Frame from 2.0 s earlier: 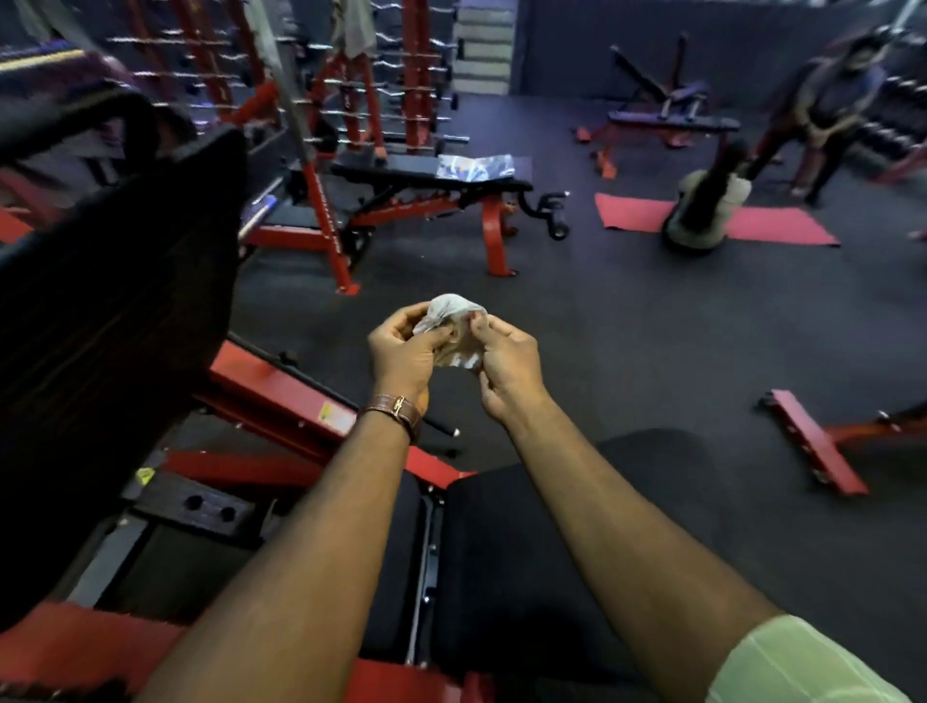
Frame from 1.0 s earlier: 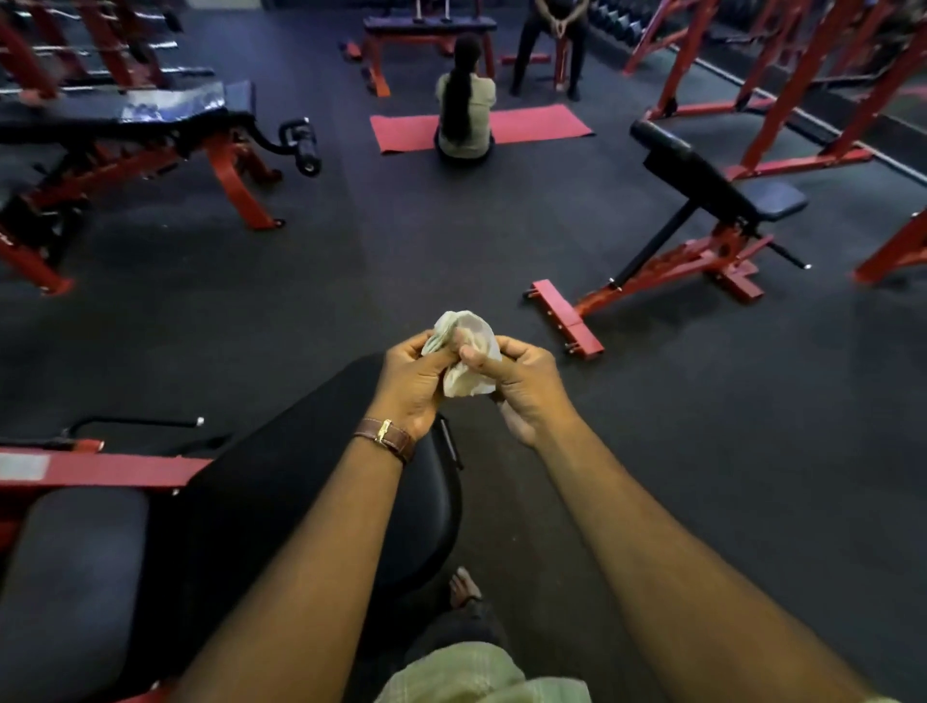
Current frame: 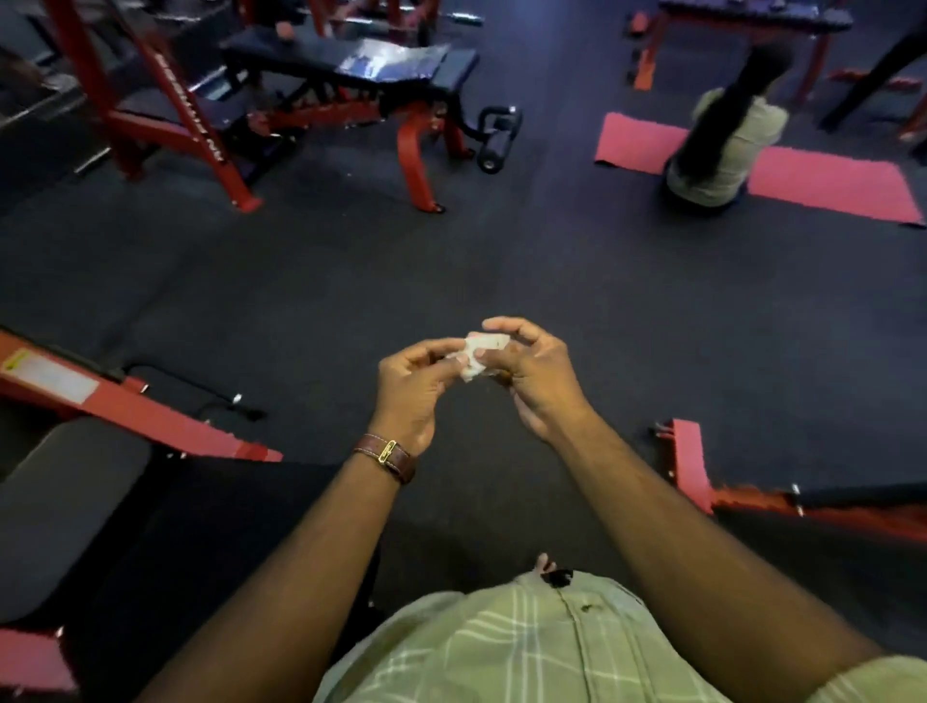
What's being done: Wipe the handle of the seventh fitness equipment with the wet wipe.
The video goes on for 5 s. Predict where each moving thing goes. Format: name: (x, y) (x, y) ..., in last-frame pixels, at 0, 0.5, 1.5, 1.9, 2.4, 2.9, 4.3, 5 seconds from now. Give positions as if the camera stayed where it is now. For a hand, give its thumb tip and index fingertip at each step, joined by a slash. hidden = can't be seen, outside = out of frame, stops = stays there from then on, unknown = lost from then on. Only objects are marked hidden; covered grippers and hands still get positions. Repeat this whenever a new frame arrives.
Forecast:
white wet wipe: (481, 352) (406, 247) (187, 126) (108, 174) (65, 249) (78, 321) (130, 362) (139, 359)
left hand: (463, 361)/(465, 345) (400, 257)/(381, 240) (182, 134)/(188, 140) (109, 186)/(113, 183) (81, 256)/(78, 250) (91, 318)/(87, 316) (158, 361)/(145, 366) (153, 362)/(145, 364)
right hand: (478, 358)/(481, 334) (405, 245)/(399, 242) (190, 126)/(178, 120) (111, 174)/(99, 170) (80, 244)/(66, 249) (79, 315)/(77, 319) (129, 361)/(131, 361) (147, 355)/(145, 359)

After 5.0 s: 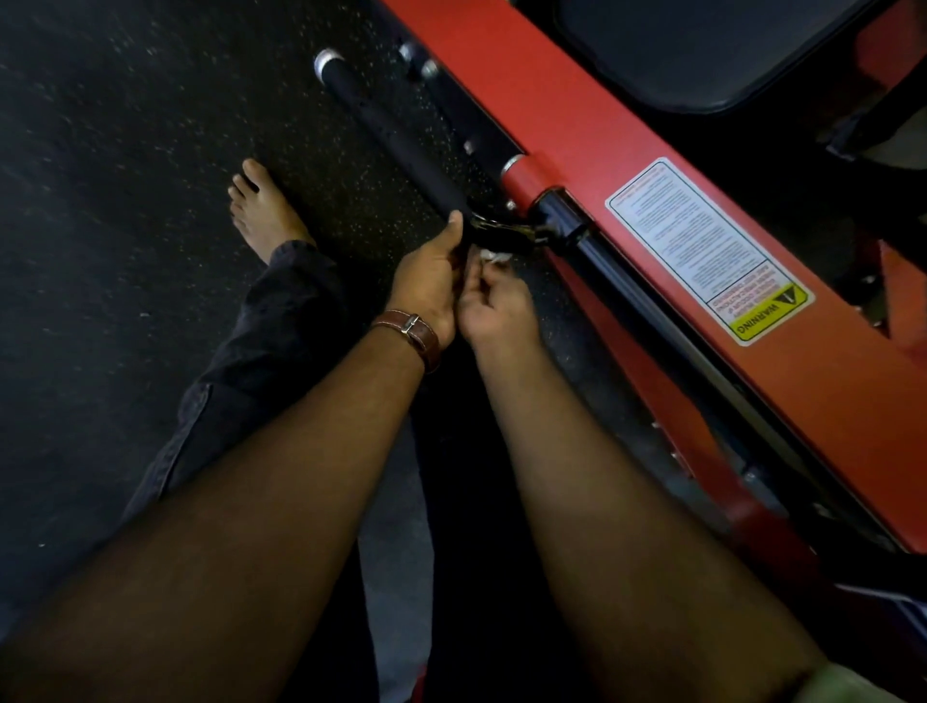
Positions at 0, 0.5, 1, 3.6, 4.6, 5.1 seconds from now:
white wet wipe: (494, 258) (482, 261) (467, 199) (427, 182) (394, 123) (397, 169)
left hand: (465, 221)/(487, 239) (403, 210)/(463, 237) (410, 208)/(473, 228) (262, 184)/(242, 157) (264, 198)/(241, 168) (260, 193)/(240, 167)
right hand: (475, 267)/(481, 248) (484, 252)/(489, 250) (476, 190)/(468, 193) (418, 186)/(422, 181) (389, 131)/(397, 131) (398, 168)/(413, 169)

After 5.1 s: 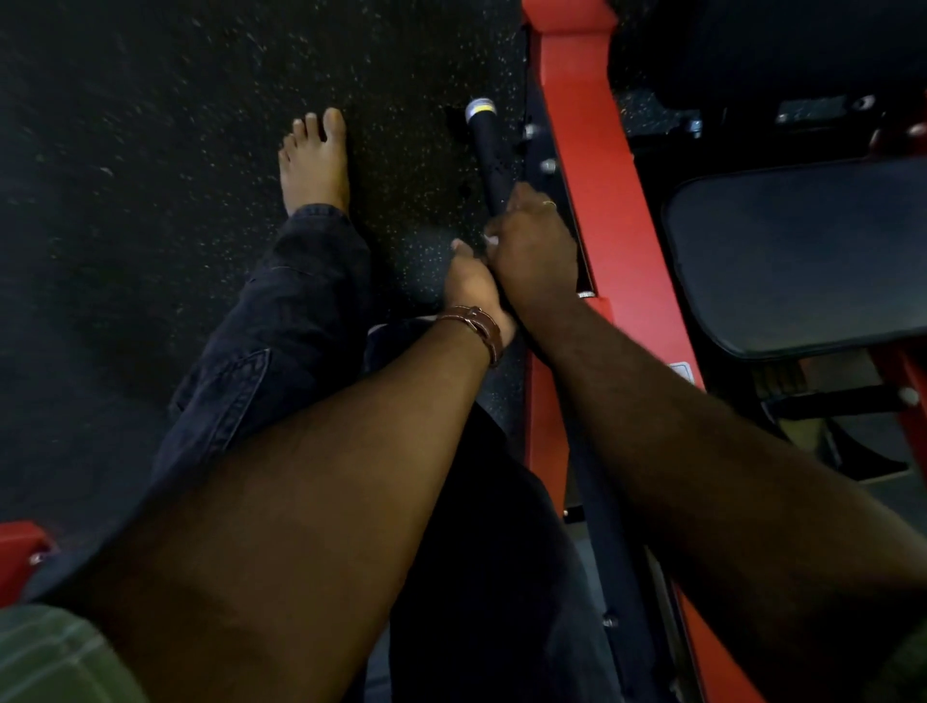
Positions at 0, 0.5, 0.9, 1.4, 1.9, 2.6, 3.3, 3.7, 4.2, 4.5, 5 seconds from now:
white wet wipe: (494, 241) (504, 221) (509, 229) (517, 206) (507, 188) (489, 156) (490, 155) (471, 150) (466, 122) (473, 107) (468, 137)
right hand: (497, 241)/(506, 248) (502, 217)/(512, 218) (520, 240)/(507, 235) (509, 205)/(513, 211) (493, 210)/(490, 210) (497, 162)/(494, 165) (501, 154)/(489, 155) (473, 135)/(481, 140) (475, 112)/(477, 124) (479, 94)/(483, 117) (500, 126)/(475, 133)

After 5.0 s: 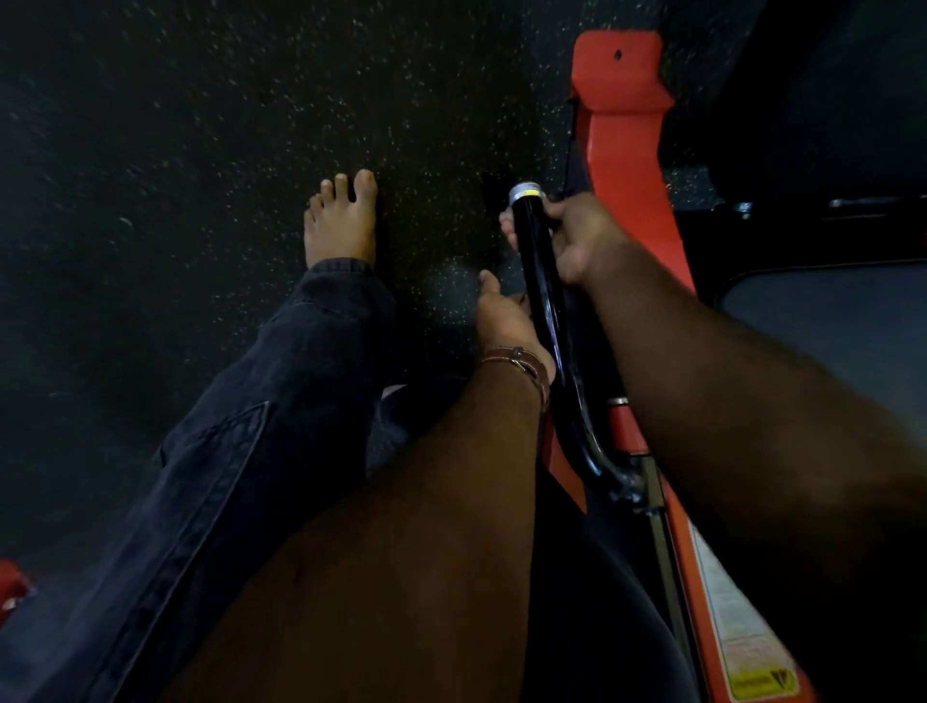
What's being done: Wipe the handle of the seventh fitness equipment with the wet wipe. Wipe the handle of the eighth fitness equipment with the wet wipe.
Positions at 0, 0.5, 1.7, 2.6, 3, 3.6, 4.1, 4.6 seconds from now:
white wet wipe: (510, 219) (508, 183) (562, 164) hidden hidden hidden hidden hidden
left hand: (359, 215)/(359, 180) (360, 210)/(359, 177) (406, 215)/(384, 144) unknown
right hand: (545, 208)/(518, 216) (515, 190)/(509, 196) (568, 175)/(557, 165) unknown

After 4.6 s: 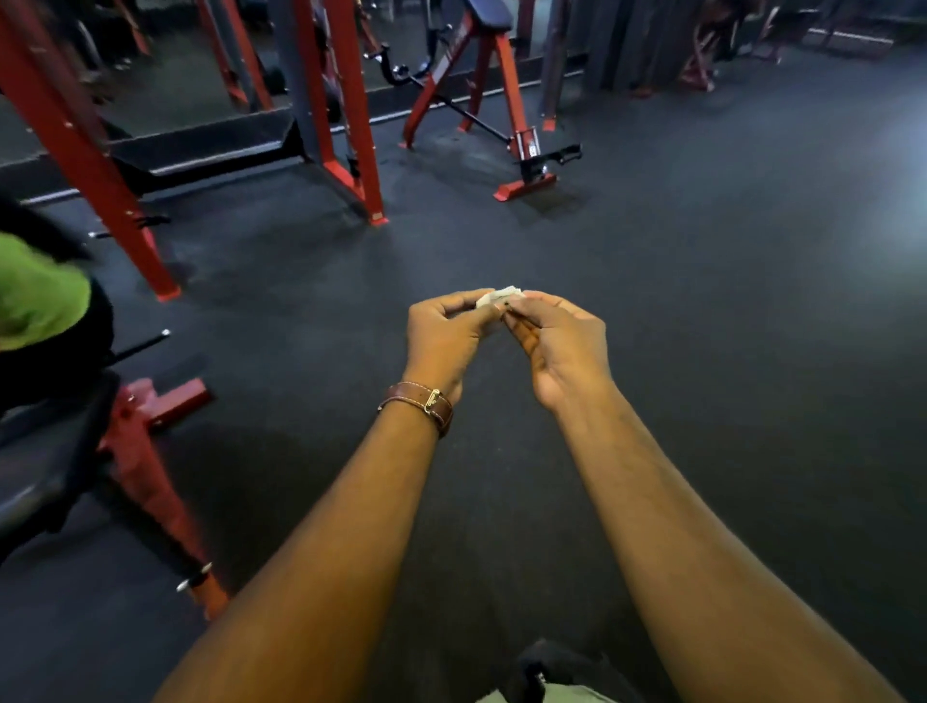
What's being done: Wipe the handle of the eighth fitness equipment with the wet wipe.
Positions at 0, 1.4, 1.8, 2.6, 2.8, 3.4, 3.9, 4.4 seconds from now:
white wet wipe: (500, 299) (478, 69) (475, 43) (450, 27) (444, 25) (419, 29) (402, 40) (392, 55)
left hand: (501, 306)/(498, 293) (479, 68)/(477, 68) (475, 42)/(475, 39) (448, 27)/(448, 25) (442, 24)/(443, 22) (416, 29)/(417, 27) (400, 42)/(401, 42) (388, 63)/(387, 65)
right hand: (508, 304)/(515, 294) (482, 64)/(481, 62) (478, 41)/(476, 39) (452, 25)/(451, 24) (445, 23)/(446, 21) (420, 27)/(419, 27) (402, 39)/(401, 38) (391, 54)/(391, 54)

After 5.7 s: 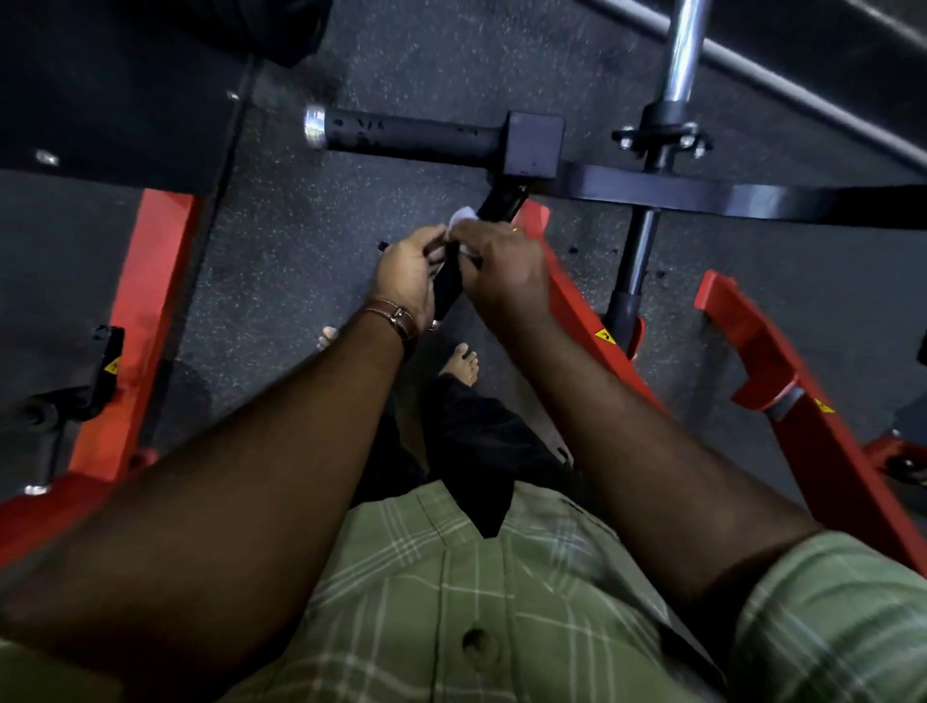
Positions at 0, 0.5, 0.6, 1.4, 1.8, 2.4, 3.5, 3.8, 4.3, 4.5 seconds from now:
white wet wipe: (463, 223) (505, 205) (475, 221) (509, 236) (512, 230) (481, 223) (463, 275) (446, 277) (443, 259) (453, 263)
left hand: (448, 236)/(467, 241) (458, 238)/(467, 238) (462, 244)/(471, 240) (464, 250)/(468, 238) (465, 246)/(463, 247) (455, 251)/(464, 239) (441, 278)/(442, 272) (436, 285)/(444, 276) (422, 295)/(438, 274) (419, 300)/(437, 276)
right hand: (472, 238)/(463, 235) (505, 232)/(489, 213) (487, 246)/(473, 231) (504, 245)/(507, 224) (505, 223)/(488, 204) (484, 223)/(483, 221) (479, 270)/(468, 245) (450, 283)/(446, 278) (462, 255)/(469, 267) (476, 276)/(463, 269)

